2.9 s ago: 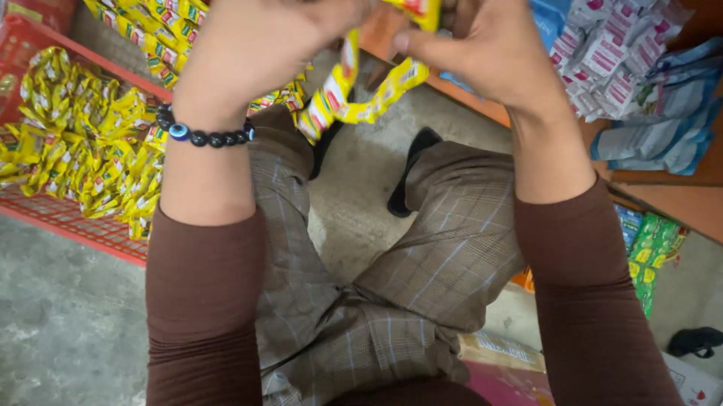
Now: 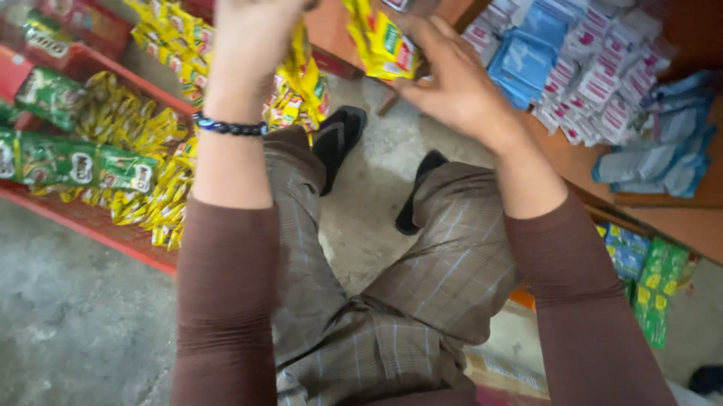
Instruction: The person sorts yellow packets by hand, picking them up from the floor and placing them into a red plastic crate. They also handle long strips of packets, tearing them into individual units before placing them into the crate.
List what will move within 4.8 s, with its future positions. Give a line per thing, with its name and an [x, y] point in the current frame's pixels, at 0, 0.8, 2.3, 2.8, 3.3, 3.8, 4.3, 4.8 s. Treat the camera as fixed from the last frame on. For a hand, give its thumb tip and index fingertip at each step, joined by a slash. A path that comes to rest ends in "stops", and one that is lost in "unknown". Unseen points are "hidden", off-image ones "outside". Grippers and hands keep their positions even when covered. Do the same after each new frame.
strip of yellow packets: [378, 39] [379, 65] outside [293, 131] [203, 211] [248, 234] [223, 228] [261, 234]
left hand: outside [388, 75]/[383, 17] unknown
right hand: [399, 85]/[402, 15] [395, 82]/[385, 36] [424, 29]/outside unknown

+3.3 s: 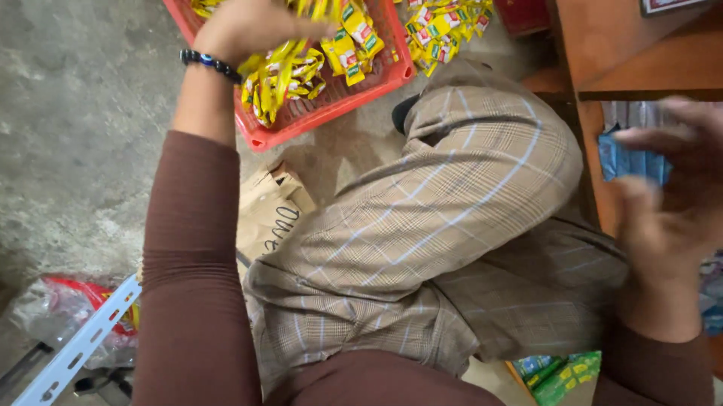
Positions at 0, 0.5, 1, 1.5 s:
strip of yellow packets: [285, 51] [284, 99] [275, 79] [293, 107]
left hand: [326, 45]/[315, 4] [269, 96]/[269, 87] [280, 67]/[282, 46] [304, 119]/[295, 101]
right hand: [622, 167]/[674, 130] [517, 173]/[551, 126] [508, 169]/[532, 126] [503, 163]/[521, 122]

